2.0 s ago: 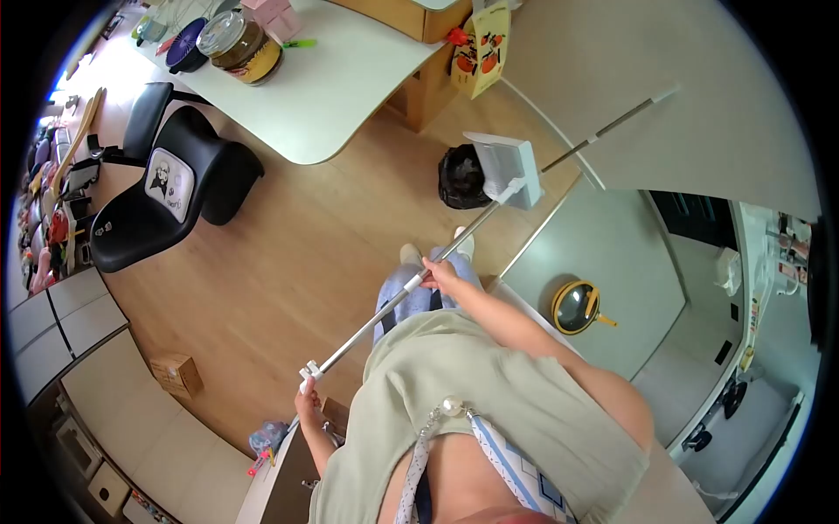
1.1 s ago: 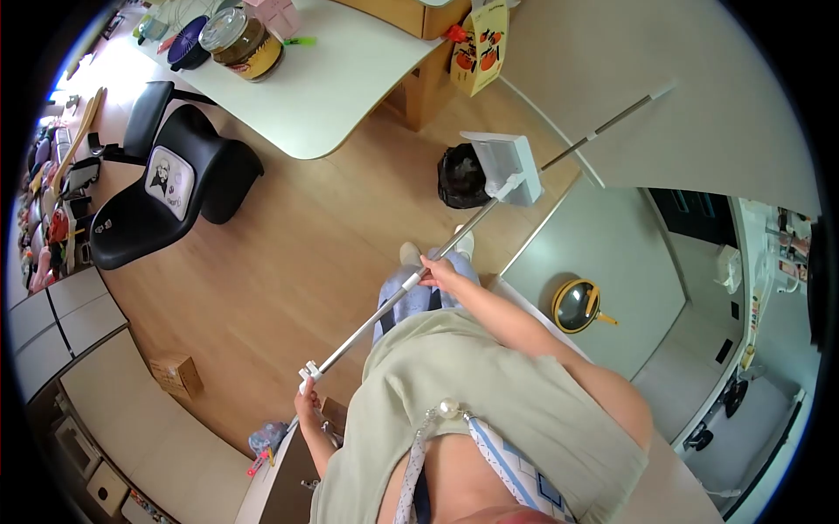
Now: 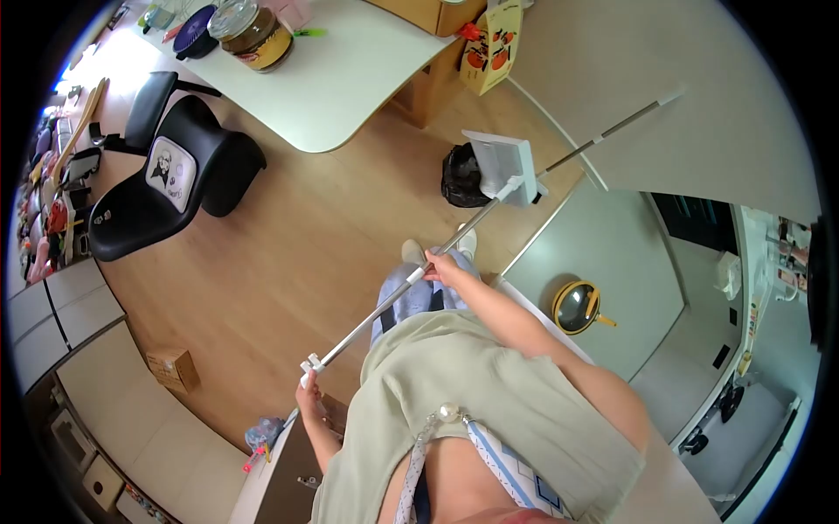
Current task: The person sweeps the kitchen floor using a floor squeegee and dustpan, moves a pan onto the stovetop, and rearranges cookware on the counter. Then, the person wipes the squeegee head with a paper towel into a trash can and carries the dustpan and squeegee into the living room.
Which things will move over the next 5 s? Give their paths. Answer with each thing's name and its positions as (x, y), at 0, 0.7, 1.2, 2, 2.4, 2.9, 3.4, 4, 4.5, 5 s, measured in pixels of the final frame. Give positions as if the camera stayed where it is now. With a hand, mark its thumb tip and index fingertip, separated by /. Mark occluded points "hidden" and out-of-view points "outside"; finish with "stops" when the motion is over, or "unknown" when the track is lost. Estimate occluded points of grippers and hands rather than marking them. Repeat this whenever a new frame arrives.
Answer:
long-handled gray dustpan: (505, 172) (501, 175) (503, 177) (507, 175) (503, 179) (507, 179) (510, 182) (512, 186) (496, 206) (375, 237)
left hand: (311, 371)/(314, 376) (316, 371)/(319, 376) (309, 374)/(312, 381) (310, 373)/(312, 378) (311, 368)/(312, 374) (312, 375)/(314, 380) (307, 379)/(309, 384) (306, 379)/(305, 384) (257, 450)/(232, 437) (231, 475)/(198, 476)
right hand: (425, 249)/(424, 260) (424, 253)/(423, 262) (422, 259)/(420, 269) (421, 257)/(419, 267) (426, 254)/(424, 264) (428, 259)/(425, 269) (427, 262)/(423, 272) (430, 265)/(426, 274) (404, 267)/(401, 279) (436, 260)/(429, 267)

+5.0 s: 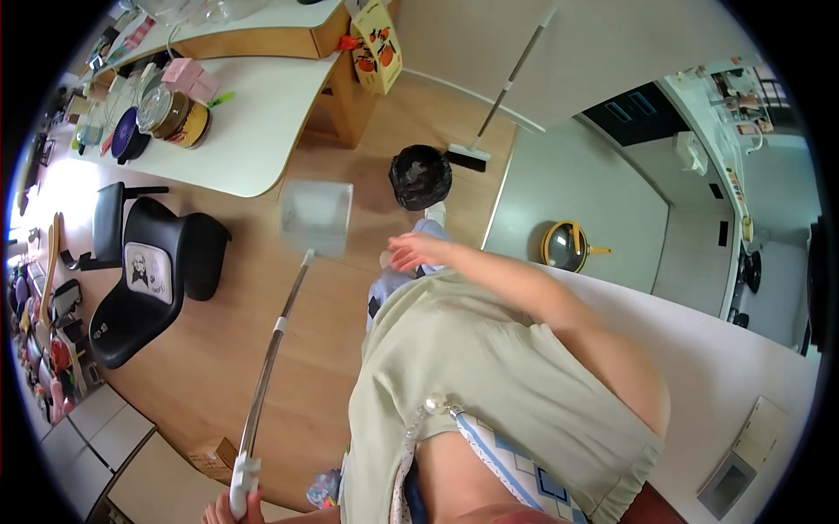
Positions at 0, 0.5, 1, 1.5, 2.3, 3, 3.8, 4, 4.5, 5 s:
long-handled gray dustpan: (315, 223) (344, 247) (389, 147) (384, 143) (363, 155) (373, 167) (425, 140) (446, 130) (472, 104) (519, 83)
long-handled floor squeegee with black and white head: (505, 92) (505, 92) (507, 87) (516, 107) (503, 115) (460, 110) (520, 161) (519, 191) (563, 172) (551, 198)
left hand: (254, 487)/(223, 496) (249, 382)/(224, 398) (281, 269)/(256, 282) (307, 236)/(289, 248) (299, 268)/(283, 283) (314, 294)/(301, 310) (371, 225)/(355, 240) (389, 199)/(371, 211) (409, 141)/(394, 140) (451, 78)/(446, 63)
right hand: (392, 239)/(391, 251) (481, 190)/(475, 199) (540, 43)/(526, 29) (545, 62)/(547, 64) (542, 103)/(537, 104) (515, 94)/(507, 90) (563, 157)/(557, 157) (569, 190)/(563, 188) (584, 181)/(588, 179) (583, 202)/(583, 201)

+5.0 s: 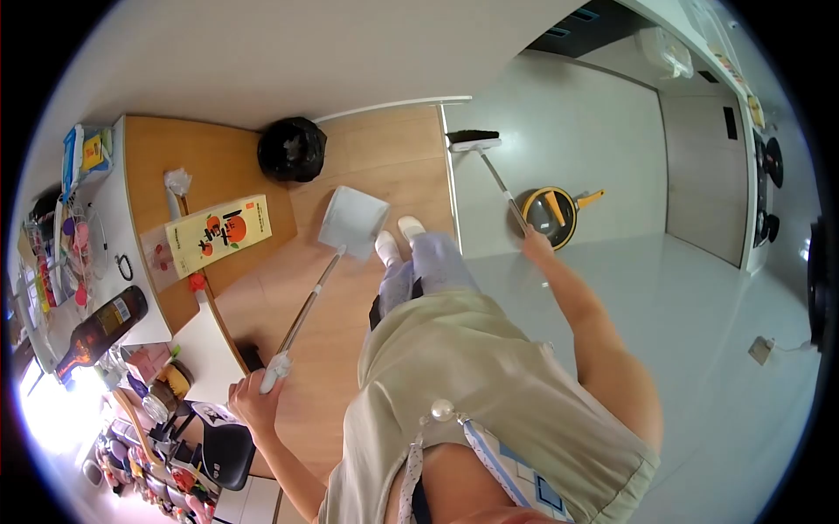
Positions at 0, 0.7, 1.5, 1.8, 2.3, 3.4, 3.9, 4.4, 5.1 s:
long-handled gray dustpan: (353, 225) (416, 204) (540, 171) (554, 174) (565, 174) (649, 126) (673, 98) (671, 83) (650, 84)
long-handled floor squeegee with black and white head: (506, 193) (507, 204) (562, 205) (528, 212) (536, 216) (643, 206) (694, 187) (704, 128) (675, 124)
left hand: (278, 378)/(263, 375) (299, 298)/(284, 288) (493, 170)/(487, 153) (548, 158)/(548, 141) (550, 151)/(552, 135) (616, 78)/(613, 63) (650, 59)/(647, 45) (665, 56)/(661, 44) (666, 58)/(663, 46)
right hand: (528, 238)/(530, 231) (539, 242)/(535, 236) (566, 247)/(562, 245) (533, 254)/(531, 263) (531, 248)/(524, 262) (630, 249)/(626, 240) (686, 209)/(682, 208) (695, 136)/(694, 136) (679, 150)/(678, 148)

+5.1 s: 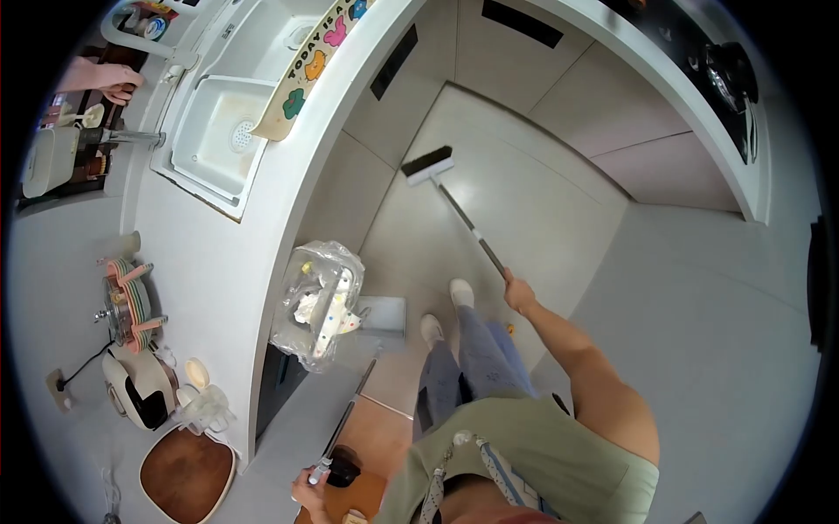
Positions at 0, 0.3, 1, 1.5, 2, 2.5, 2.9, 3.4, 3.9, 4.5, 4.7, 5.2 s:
long-handled gray dustpan: (381, 322) (380, 329) (375, 341) (351, 423) (349, 466) (347, 453) (356, 418) (375, 393) (391, 383) (424, 367) (425, 368) (436, 348)
long-handled floor squeegee with black and white head: (475, 232) (507, 277) (508, 276) (423, 334) (329, 385) (396, 337) (508, 306) (446, 245) (516, 304) (518, 278) (476, 342) (554, 278)
left hand: (327, 473)/(313, 472) (327, 475)/(313, 475) (334, 486)/(321, 483) outside outside outside (351, 520)/(341, 517) (348, 507)/(338, 504) (345, 489)/(333, 484) (383, 412)/(371, 409) (387, 398)/(373, 396) (357, 428)/(348, 420)
right hand: (508, 284)/(507, 270) (555, 323)/(551, 311) (560, 312)/(552, 300) (488, 333)/(478, 324) (344, 368)/(340, 366) (441, 327)/(433, 321) (566, 319)/(561, 308) (490, 273)/(486, 263) (561, 340)/(560, 329) (534, 323)/(533, 320) (518, 371)/(517, 379) (568, 317)/(563, 324)

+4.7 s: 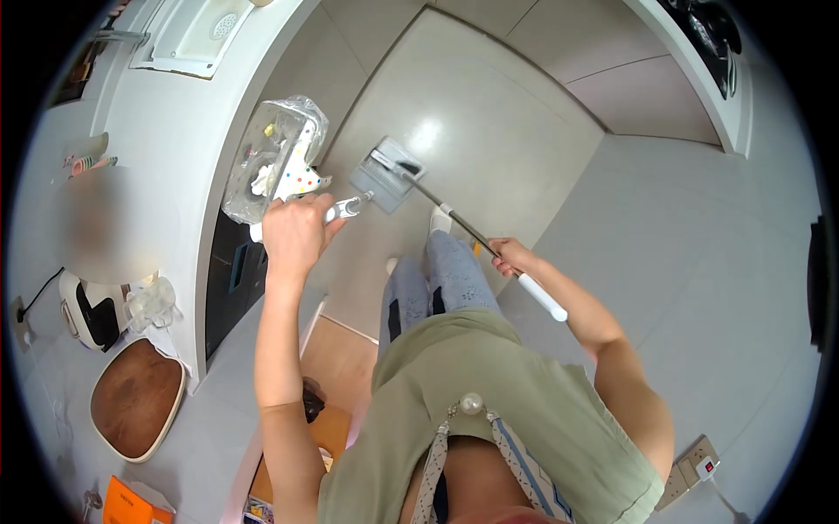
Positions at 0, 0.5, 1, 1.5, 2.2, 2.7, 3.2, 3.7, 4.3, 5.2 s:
long-handled gray dustpan: (385, 179) (400, 172) (390, 186) (471, 162) (571, 134) (604, 139) (592, 126) (600, 126) (593, 98) (584, 50)
long-handled floor squeegee with black and white head: (444, 208) (527, 152) (424, 230) (582, 178) (557, 222) (576, 213) (555, 206) (533, 230) (570, 190) (580, 144)
left hand: (339, 221)/(323, 214) (302, 272)/(292, 257) (297, 259)/(287, 246) (328, 243)/(323, 223) (468, 136)/(473, 116) (553, 88)/(559, 76) (543, 56)/(551, 46) (549, 64)/(560, 56) (504, 37)/(514, 25) (509, 56)/(504, 39)
right hand: (491, 244)/(490, 252) (543, 193)/(538, 201) (467, 273)/(461, 279) (582, 223)/(575, 228) (548, 267)/(549, 268) (545, 248)/(547, 253) (545, 265)/(534, 266) (491, 246)/(492, 247) (565, 247)/(556, 246) (595, 181)/(588, 186)

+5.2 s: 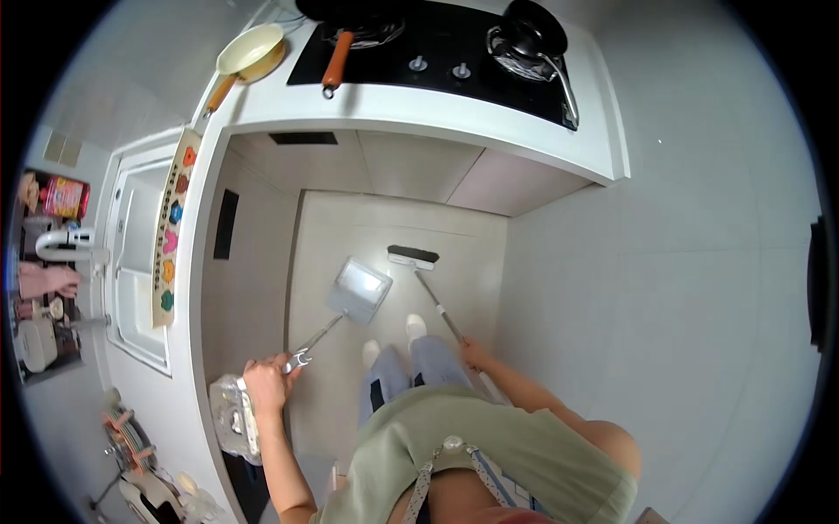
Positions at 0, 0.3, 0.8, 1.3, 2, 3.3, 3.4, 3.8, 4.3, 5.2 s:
long-handled gray dustpan: (358, 292) (328, 318) (282, 365) (276, 371) (275, 357) (302, 368) (306, 368) (324, 371) (320, 386) (302, 454)
long-handled floor squeegee with black and white head: (439, 309) (421, 267) (375, 288) (345, 256) (396, 272) (413, 334) (442, 313) (413, 358) (410, 365) (376, 381)
left hand: (297, 369)/(286, 362) (296, 417)/(284, 411) (287, 463)/(276, 459) (286, 473)/(275, 469) (279, 465)/(269, 461) (270, 445)/(262, 436) (274, 445)/(267, 435) (289, 428)/(282, 420) (280, 450)/(273, 442) (276, 482)/(268, 477)
right hand: (463, 338)/(462, 340) (451, 301)/(452, 304) (402, 319)/(404, 315) (384, 277)/(384, 272) (429, 292)/(441, 297) (451, 373)/(447, 367) (465, 347)/(461, 347) (428, 392)/(424, 390) (458, 390)/(458, 396) (389, 409)/(389, 406)

